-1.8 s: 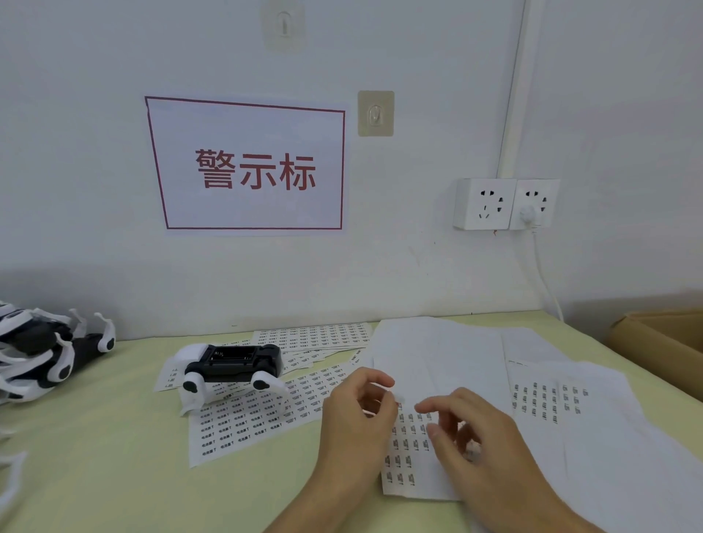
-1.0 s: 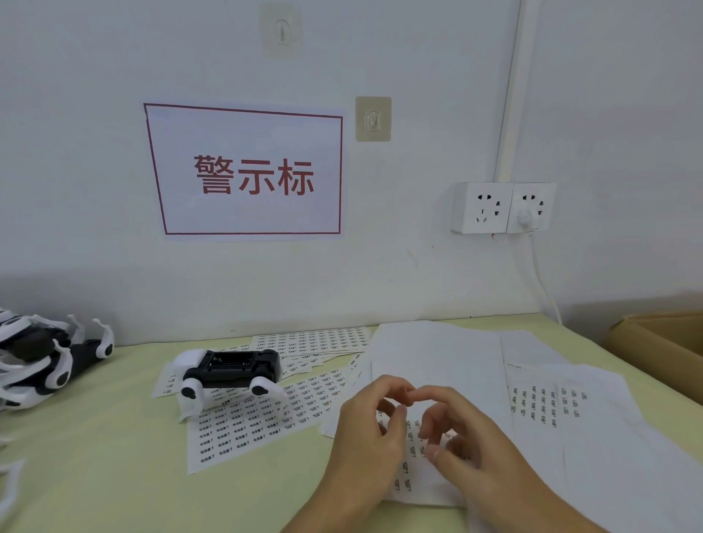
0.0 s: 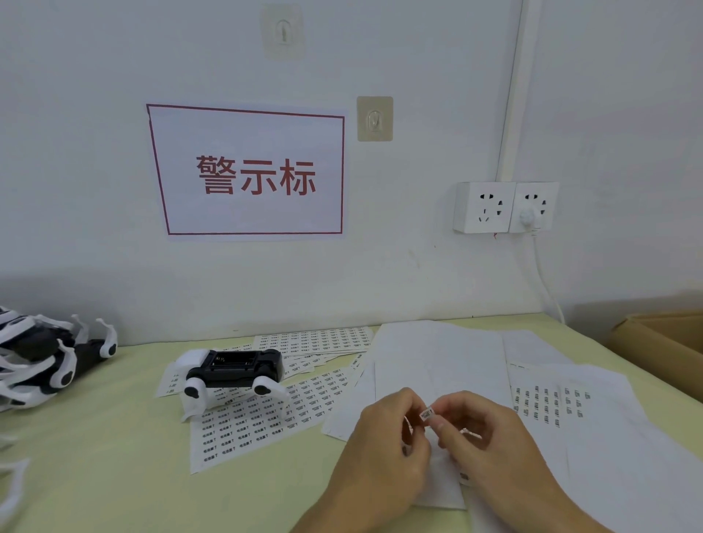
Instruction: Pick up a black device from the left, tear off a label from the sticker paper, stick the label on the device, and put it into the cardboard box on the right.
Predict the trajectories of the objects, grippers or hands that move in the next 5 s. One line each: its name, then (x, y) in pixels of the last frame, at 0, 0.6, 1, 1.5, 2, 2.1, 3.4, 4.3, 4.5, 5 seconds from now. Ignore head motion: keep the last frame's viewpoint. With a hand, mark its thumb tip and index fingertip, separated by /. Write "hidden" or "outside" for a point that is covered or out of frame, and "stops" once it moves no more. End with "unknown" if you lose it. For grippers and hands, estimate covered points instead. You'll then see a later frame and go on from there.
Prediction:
black and white robot dog toy: (231, 370) (231, 370) (231, 370) (231, 370) (229, 370) (230, 364) (313, 424) (300, 418) stops
small white label: (426, 414) (428, 416) (431, 414) (432, 415) (430, 417) (430, 418) (405, 444) (317, 381) (321, 385) (322, 388)
left hand: (422, 425)/(431, 430) (425, 409)/(429, 423) (429, 410)/(430, 422) (323, 334)/(338, 307) (230, 379)/(250, 362) (236, 374)/(240, 354) (345, 410)/(331, 358) (331, 408)/(333, 353) stops
right hand: (428, 423)/(425, 423) (432, 420)/(430, 432) (432, 420)/(431, 432) (433, 421)/(433, 434) (434, 424)/(430, 433) (435, 427)/(429, 434) (412, 455)/(404, 450) (313, 371)/(318, 380) (317, 375)/(325, 387) (318, 377)/(324, 390)

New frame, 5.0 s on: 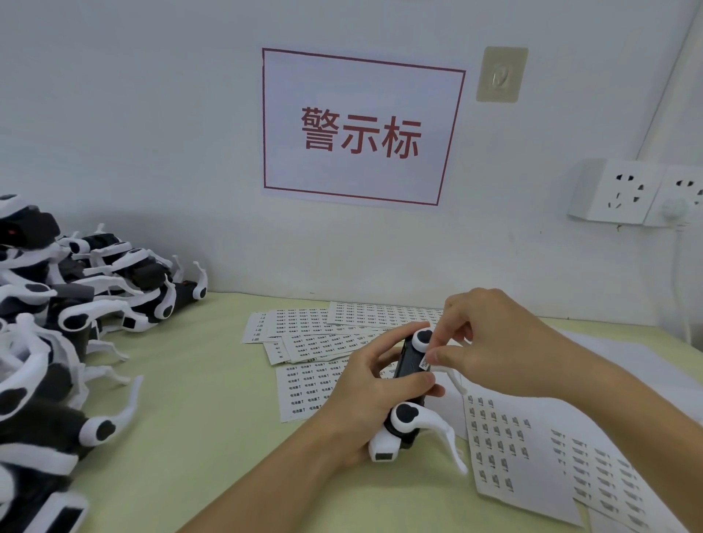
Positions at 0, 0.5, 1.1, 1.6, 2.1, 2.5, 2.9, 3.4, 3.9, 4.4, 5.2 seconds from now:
left hand: (434, 383)/(433, 327) (433, 383)/(433, 327) (431, 384)/(431, 326) (432, 377)/(432, 324) (430, 381)/(432, 326) (430, 385)/(430, 325) (433, 375)/(434, 324) (431, 368)/(436, 322) (421, 367)/(430, 319) (420, 367)/(428, 319) (415, 369)/(422, 320)
right hand: (420, 351)/(430, 366) (418, 352)/(426, 364) (422, 353)/(426, 363) (425, 352)/(428, 363) (425, 353)/(431, 359) (423, 356)/(427, 366) (423, 352)/(431, 366) (419, 352)/(425, 366) (414, 351)/(419, 360) (414, 344)/(417, 356) (416, 337)/(420, 346)

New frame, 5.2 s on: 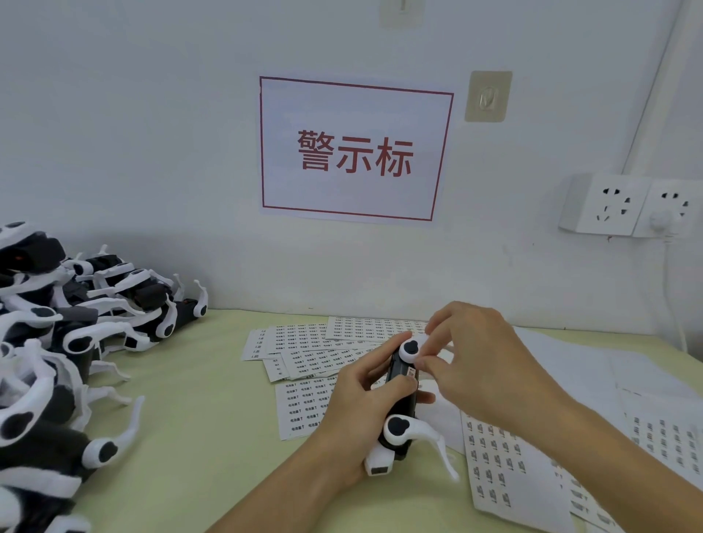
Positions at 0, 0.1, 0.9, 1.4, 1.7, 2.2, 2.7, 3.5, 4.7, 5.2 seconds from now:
black and white robot dog toy: (399, 400) (394, 396) (385, 390) (388, 392) (390, 394) (388, 393) (388, 394) (388, 394) (387, 404) (390, 407)
small white label: (412, 374) (405, 368) (394, 361) (399, 365) (400, 366) (398, 364) (399, 365) (399, 366) hidden hidden
left hand: (411, 384)/(417, 335) (406, 380)/(412, 334) (400, 372)/(405, 329) (394, 381)/(408, 331) (393, 383)/(411, 332) (393, 384)/(408, 331) (394, 382)/(409, 332) (395, 384)/(411, 334) (408, 376)/(405, 349) (414, 377)/(411, 355)
right hand: (412, 352)/(415, 362) (414, 344)/(419, 355) (415, 350)/(388, 366) (414, 352)/(385, 366) (412, 352)/(382, 361) (414, 352)/(391, 367) (415, 353)/(392, 371) (413, 353)/(390, 369) (413, 345)/(400, 322) (414, 334)/(395, 351)

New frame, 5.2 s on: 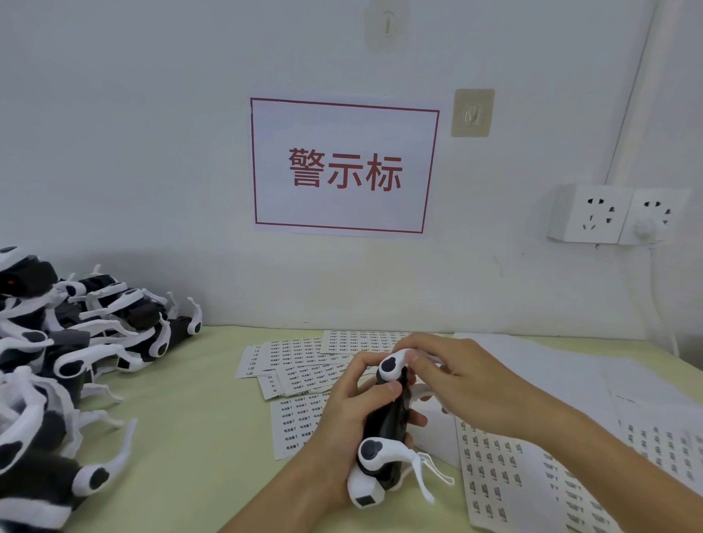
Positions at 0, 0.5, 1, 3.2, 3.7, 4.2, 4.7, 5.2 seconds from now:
black and white robot dog toy: (384, 422) (396, 389) (380, 364) outside outside hidden hidden hidden
small white label: hidden (406, 366) (394, 355) hidden hidden hidden hidden hidden
left hand: (406, 392)/(404, 370) (394, 382)/(397, 355) (338, 362)/(357, 360) outside unknown
right hand: (405, 348)/(387, 366) (430, 329)/(432, 346) (423, 352)/(434, 361) outside outside outside (585, 496)/(554, 456) unknown

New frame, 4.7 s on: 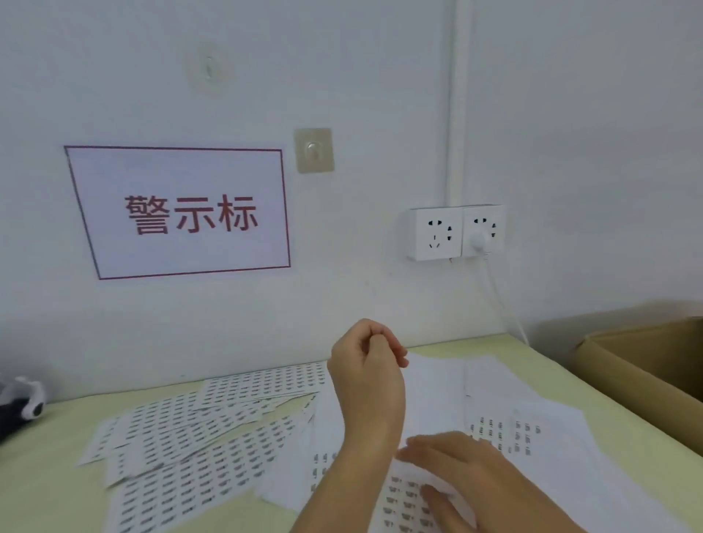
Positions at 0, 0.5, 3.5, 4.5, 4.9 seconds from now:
partly used white sticker sheet: (335, 473) (335, 473) (335, 473) (361, 475) (378, 476)

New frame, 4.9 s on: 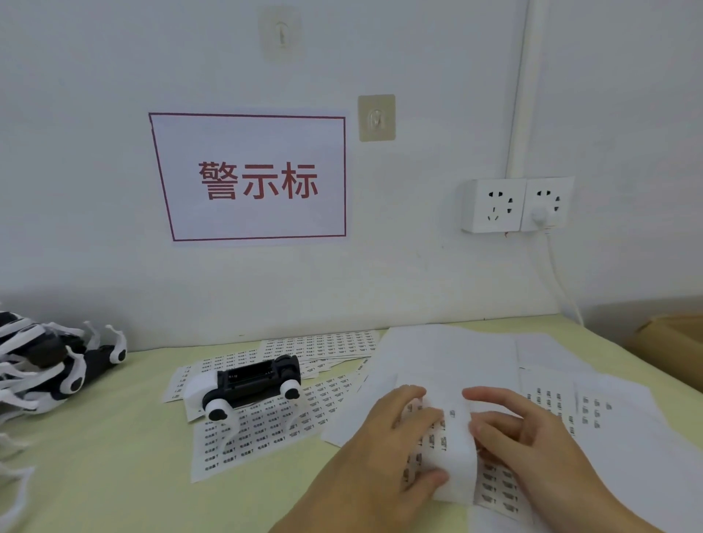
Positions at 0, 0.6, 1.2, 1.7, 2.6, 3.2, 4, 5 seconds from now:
partly used white sticker sheet: (437, 431) (434, 416) (466, 441) (467, 440) (469, 439) (462, 444) (456, 448) (450, 443)
left hand: (455, 470)/(453, 407) (428, 399)/(426, 397) (465, 422)/(470, 423) (466, 426)/(465, 430) (438, 447)/(453, 465) (452, 420)/(453, 426) (452, 422)/(462, 427) (400, 384)/(415, 396)
right hand: (467, 428)/(458, 402) (466, 418)/(457, 399) (463, 423)/(464, 445) (464, 433)/(463, 468) (456, 430)/(457, 454) (460, 437)/(485, 473) (461, 433)/(466, 470) (455, 426)/(463, 433)

